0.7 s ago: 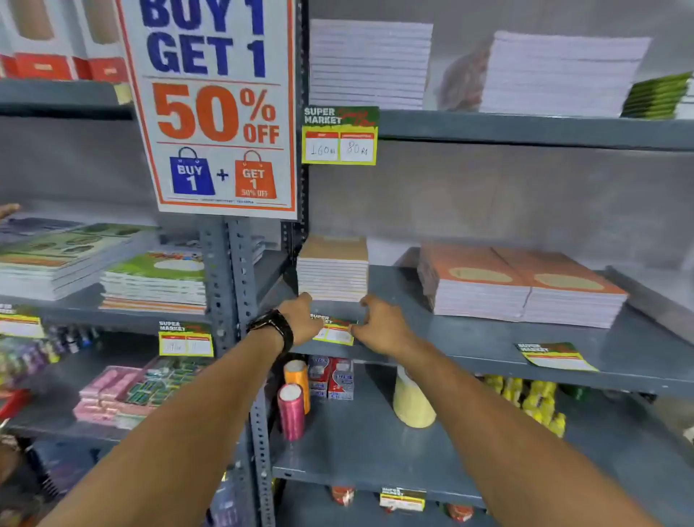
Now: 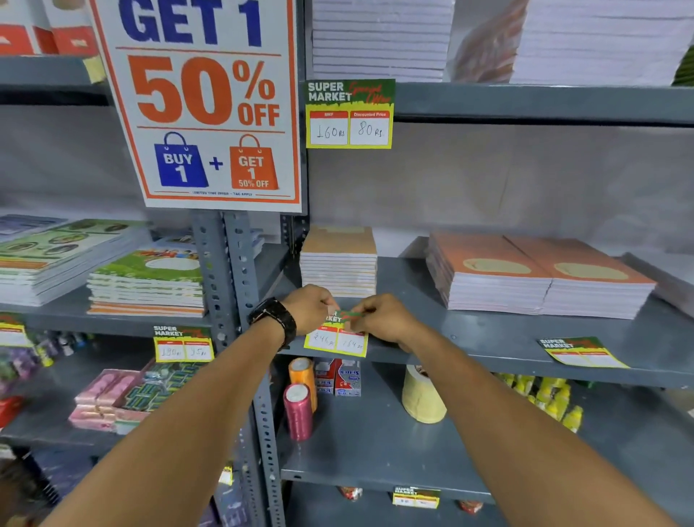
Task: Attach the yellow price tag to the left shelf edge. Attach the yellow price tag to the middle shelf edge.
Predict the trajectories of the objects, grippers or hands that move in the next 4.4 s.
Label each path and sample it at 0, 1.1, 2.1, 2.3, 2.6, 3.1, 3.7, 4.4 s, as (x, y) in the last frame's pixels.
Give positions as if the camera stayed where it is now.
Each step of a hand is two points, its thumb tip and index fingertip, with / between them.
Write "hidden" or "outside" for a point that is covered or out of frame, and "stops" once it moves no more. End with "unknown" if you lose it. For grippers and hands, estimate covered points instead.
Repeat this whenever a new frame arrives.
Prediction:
yellow and green price tag: (337, 336) (335, 360) (308, 357) stops
yellow and green price tag: (582, 352) (582, 352) (582, 352) (589, 355) (592, 354) (616, 389) (604, 376) (594, 376)
left hand: (330, 307)/(337, 313) (319, 348)/(323, 345) (415, 347)/(407, 313) (516, 344)/(500, 320) (578, 349)/(554, 329) (589, 380)/(578, 370) (576, 371)/(567, 362) (558, 371)/(561, 352)
right hand: (348, 330)/(350, 321) (348, 349)/(357, 349) (474, 319)/(485, 326) (563, 343)/(558, 327) (591, 355)/(575, 337) (606, 386)/(617, 390) (599, 374)/(601, 367) (578, 373)/(597, 355)

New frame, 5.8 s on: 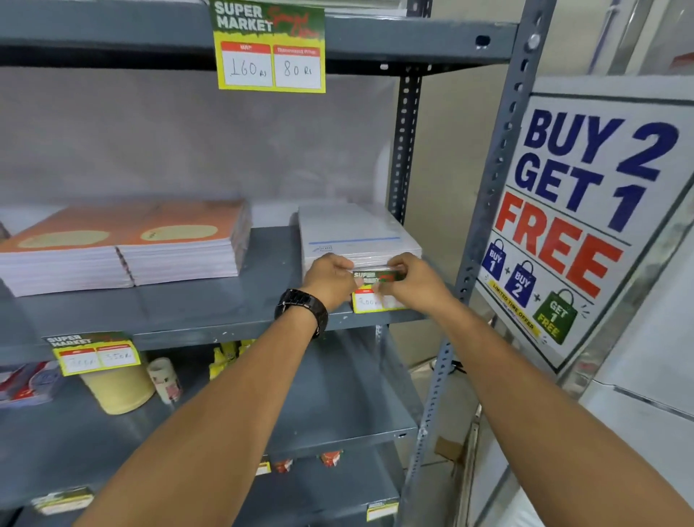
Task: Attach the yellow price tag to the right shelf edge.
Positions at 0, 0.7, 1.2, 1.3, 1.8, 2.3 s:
yellow and green price tag: (377, 291) (374, 323) stops
left hand: (360, 282)/(354, 270) (363, 316)/(362, 316) (361, 316)/(359, 317) (360, 315)/(358, 315) (363, 314)/(351, 311) (363, 313)/(350, 309)
right hand: (374, 290)/(385, 270) (395, 315)/(380, 313) (392, 314)/(380, 313) (390, 314)/(382, 313) (383, 317)/(387, 309) (386, 315)/(385, 307)

